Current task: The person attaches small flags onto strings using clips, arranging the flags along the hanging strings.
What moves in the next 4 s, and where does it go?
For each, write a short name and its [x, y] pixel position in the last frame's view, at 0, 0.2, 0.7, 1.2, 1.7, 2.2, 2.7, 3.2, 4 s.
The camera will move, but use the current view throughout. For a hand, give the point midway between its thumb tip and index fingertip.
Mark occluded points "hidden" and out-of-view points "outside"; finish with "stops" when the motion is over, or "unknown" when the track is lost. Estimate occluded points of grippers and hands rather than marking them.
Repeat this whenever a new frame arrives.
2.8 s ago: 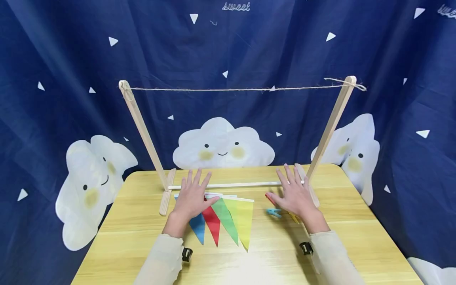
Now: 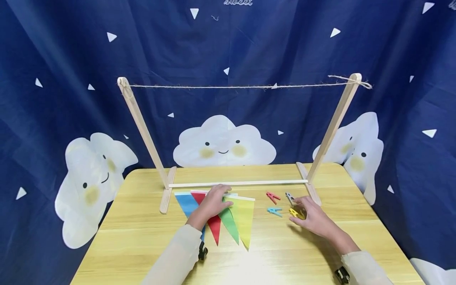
right hand: [291, 211] [293, 213] [293, 217] [294, 221] [295, 221] [296, 221] [297, 221] [298, 221] [299, 218]

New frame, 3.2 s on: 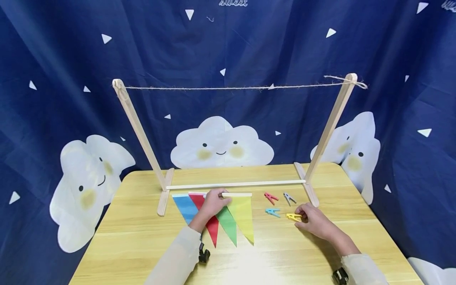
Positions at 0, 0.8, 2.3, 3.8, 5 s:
yellow triangular flag: [242, 213] [242, 212] [244, 197] [253, 173] [267, 154]
yellow clothespin: [294, 217] [295, 214] [301, 197] [307, 160] [320, 128]
left hand: [230, 199] [225, 198] [229, 187] [240, 164] [255, 143]
right hand: [296, 221] [297, 218] [303, 199] [311, 161] [325, 128]

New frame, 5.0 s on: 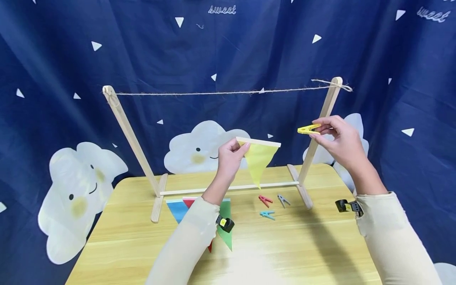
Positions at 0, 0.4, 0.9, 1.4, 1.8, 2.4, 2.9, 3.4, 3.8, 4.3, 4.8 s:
yellow triangular flag: [259, 157] [262, 153] [267, 144] [274, 138] [280, 130] [290, 122] [299, 115] [304, 109] [306, 109] [306, 107] [306, 105]
yellow clothespin: [309, 130] [313, 119] [319, 102] [318, 92] [321, 80] [322, 78] [322, 78] [321, 79] [320, 80] stops
left hand: [247, 146] [249, 142] [257, 129] [263, 121] [269, 114] [279, 107] [286, 100] [290, 94] [293, 94] [295, 93] [297, 92]
right hand: [314, 130] [319, 118] [326, 101] [326, 88] [328, 75] [328, 73] [328, 72] [327, 71] [325, 72] stops

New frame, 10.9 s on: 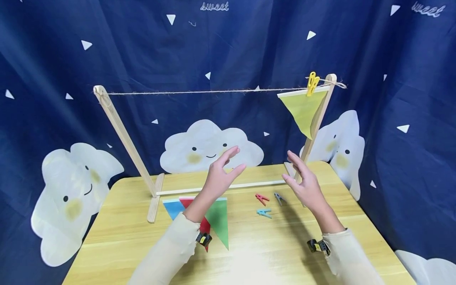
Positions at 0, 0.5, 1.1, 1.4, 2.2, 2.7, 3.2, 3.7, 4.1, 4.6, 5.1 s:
left hand: [240, 156] [234, 169] [220, 182] [215, 188] [206, 198] [204, 202] [204, 202] [204, 202] [203, 203] stops
right hand: [286, 165] [278, 178] [278, 188] [279, 193] [278, 199] [278, 202] stops

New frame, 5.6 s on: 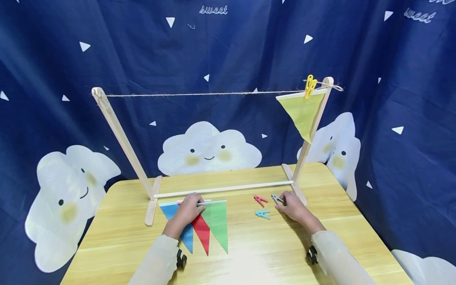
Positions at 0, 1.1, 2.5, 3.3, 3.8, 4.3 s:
green triangular flag: [216, 219] [215, 218] [217, 208] [222, 198] [226, 191] [230, 183]
gray clothespin: [278, 199] [277, 199] [279, 191] [277, 180] [277, 172] [278, 162]
left hand: [203, 208] [205, 202] [209, 193] [214, 185] [217, 178] [220, 168]
right hand: [278, 205] [278, 205] [279, 193] [279, 182] [278, 173] [280, 163]

